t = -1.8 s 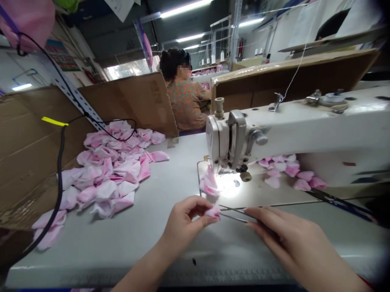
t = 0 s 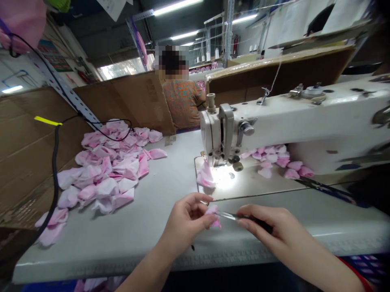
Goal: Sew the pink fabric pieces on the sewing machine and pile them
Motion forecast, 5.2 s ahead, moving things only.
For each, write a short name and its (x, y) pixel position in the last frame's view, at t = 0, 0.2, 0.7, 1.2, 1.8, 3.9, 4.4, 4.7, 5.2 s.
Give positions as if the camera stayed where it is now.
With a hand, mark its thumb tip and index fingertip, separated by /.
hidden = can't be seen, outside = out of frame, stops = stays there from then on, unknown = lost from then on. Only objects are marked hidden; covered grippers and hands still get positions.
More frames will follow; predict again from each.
metal tweezers: (240, 218) (242, 215) (241, 166) (221, 189) (218, 198) hidden hidden hidden hidden
small pink fabric petal: (213, 216) (215, 214) (221, 174) (209, 182) (208, 187) (213, 185) (214, 185) (213, 184) (211, 182)
larger pink fabric piece: (205, 175) (205, 175) (211, 179) (205, 195) (204, 200) (211, 190) (202, 170) (202, 170) (210, 187)
left hand: (218, 216)/(213, 203) (218, 212)/(216, 199) (205, 181)/(212, 179) (207, 175)/(212, 178) (212, 178)/(213, 181) (211, 178)/(215, 179) (212, 181)/(218, 179) (212, 180)/(217, 177) (210, 175)/(214, 180)
right hand: (242, 221)/(235, 221) (245, 216)/(236, 217) (240, 164)/(243, 172) (223, 187)/(214, 180) (223, 196)/(214, 192) (235, 170)/(240, 180) (235, 169)/(238, 179) (235, 173)/(239, 182) (236, 172)/(239, 179)

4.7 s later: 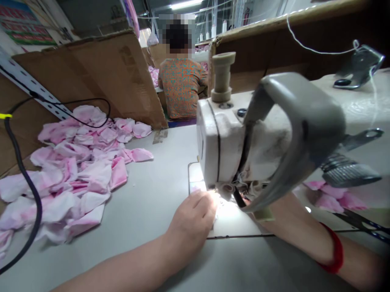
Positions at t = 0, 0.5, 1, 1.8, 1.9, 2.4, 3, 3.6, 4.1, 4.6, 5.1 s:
metal tweezers: hidden hidden hidden (231, 211) (232, 215) hidden hidden hidden hidden (238, 214) (226, 235)
small pink fabric petal: (212, 215) (210, 213) (210, 213) (209, 214) (210, 213) (214, 210) (216, 211) (219, 209) (213, 207) (206, 204) (208, 207)
larger pink fabric piece: (197, 189) (207, 219) (206, 219) (205, 219) (194, 188) hidden hidden hidden hidden (200, 182) hidden
left hand: (211, 212)/(219, 204) (209, 204)/(214, 208) (213, 208)/(220, 204) (206, 203)/(213, 206) (211, 207)/(215, 210) (208, 201)/(209, 205) (212, 206)/(214, 206) (211, 207)/(214, 208) (213, 208)/(215, 204) (199, 197)/(205, 202) (210, 209)/(211, 209)
right hand: (245, 198)/(250, 211) (248, 198)/(251, 208) (248, 200)/(253, 209) (236, 212)/(243, 218) (236, 214)/(242, 221) (247, 201)/(260, 215) (248, 207)/(255, 214) (247, 201)/(256, 210) (248, 196)/(249, 204) (245, 214)/(243, 216) (229, 238)/(230, 234)

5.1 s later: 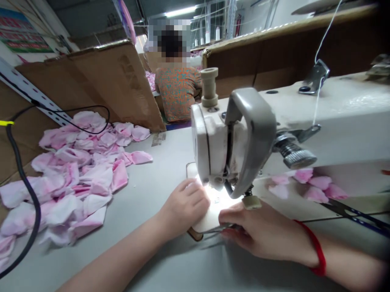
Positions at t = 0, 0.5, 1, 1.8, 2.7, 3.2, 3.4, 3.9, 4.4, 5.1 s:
metal tweezers: (223, 229) (216, 238) (218, 243) hidden hidden hidden hidden (232, 224) (221, 242) (334, 215)
small pink fabric petal: (206, 202) (209, 204) (212, 206) hidden hidden hidden hidden (212, 209) (215, 209) (208, 210)
larger pink fabric piece: hidden hidden hidden (193, 183) (194, 181) hidden hidden hidden hidden (206, 189)
left hand: (207, 205)/(208, 206) (207, 203)/(209, 209) (212, 200)/(211, 202) (206, 199)/(211, 202) (208, 201)/(212, 200) (207, 200)/(211, 202) (207, 199)/(210, 203) (210, 204)/(214, 200) (212, 209)/(211, 208) (211, 212)/(221, 205)
right hand: (226, 231)/(227, 228) (220, 230)/(211, 223) (219, 237)/(211, 224) (242, 190)/(251, 201) (239, 192)/(249, 201) (239, 191)/(250, 200) (238, 190)/(248, 199) (227, 219)/(224, 208) (222, 236)/(216, 230) (335, 216)/(329, 202)

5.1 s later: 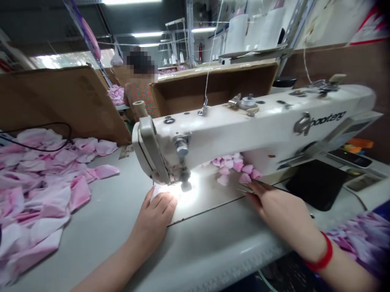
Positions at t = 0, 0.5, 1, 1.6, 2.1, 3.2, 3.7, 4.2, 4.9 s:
metal tweezers: (251, 191) (220, 238) (195, 249) (195, 268) (204, 186) (175, 219) (173, 222) hidden hidden
larger pink fabric piece: (163, 190) (159, 200) (159, 200) (159, 200) (166, 196) (155, 224) (158, 233) hidden hidden
small pink fabric petal: (223, 180) (187, 223) (165, 246) (161, 265) (181, 195) (169, 204) (175, 207) (171, 205) (169, 206)
left hand: (169, 209)/(179, 202) (186, 232)/(186, 218) (152, 263)/(157, 243) (161, 269)/(157, 248) (168, 211)/(174, 209) (161, 194)/(163, 200) (169, 207)/(171, 206) (162, 198)/(163, 207) (158, 199)/(170, 200)
right hand: (251, 192)/(249, 184) (221, 239)/(213, 239) (193, 256)/(189, 258) (195, 274)/(187, 272) (201, 186)/(205, 193) (177, 211)/(171, 213) (182, 216)/(177, 221) (194, 192)/(199, 199) (194, 189)/(197, 197)

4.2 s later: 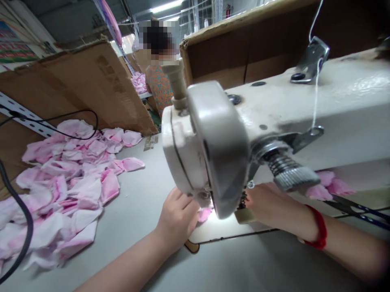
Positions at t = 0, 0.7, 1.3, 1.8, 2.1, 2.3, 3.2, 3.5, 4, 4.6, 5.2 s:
left hand: (195, 205)/(194, 215) (190, 206)/(204, 207) (197, 217)/(203, 216) (202, 220)/(202, 223) (201, 211)/(200, 215) (196, 207)/(202, 213) (203, 209)/(206, 211) (204, 207)/(207, 212) (204, 210)/(207, 209) (204, 205)/(206, 213) (206, 213)/(208, 208)
right hand: (236, 200)/(244, 211) (237, 198)/(242, 210) (236, 197)/(237, 205) (235, 199)/(242, 209) (234, 200)/(237, 207) (233, 198)/(234, 205) unknown

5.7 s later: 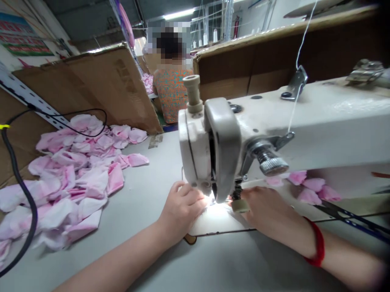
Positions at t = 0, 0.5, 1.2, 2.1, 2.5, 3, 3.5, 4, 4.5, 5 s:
metal tweezers: hidden hidden hidden (213, 223) (225, 220) (214, 246) (215, 234) (217, 244) (221, 225) (215, 223)
larger pink fabric piece: hidden hidden (188, 184) (199, 197) hidden hidden hidden hidden (189, 182) (188, 175)
small pink fabric petal: (206, 204) hidden hidden (200, 218) (200, 211) (200, 211) (200, 211) (201, 215) (204, 204) (198, 201)
left hand: (203, 204)/(210, 205) (205, 203)/(211, 203) (201, 202)/(203, 204) (198, 206)/(198, 211) (196, 207)/(205, 206) (198, 207)/(202, 207) (200, 206)/(207, 206) (201, 211)/(209, 210) (200, 202)/(200, 207) (193, 196)/(195, 200)
right hand: (236, 200)/(239, 205) (239, 199)/(240, 206) (235, 193)/(245, 204) (215, 223)/(215, 226) (223, 213)/(226, 213) (212, 230)/(201, 211) (220, 217)/(217, 216) (217, 229)/(205, 219) (220, 214)/(210, 206) (220, 217)/(207, 207)

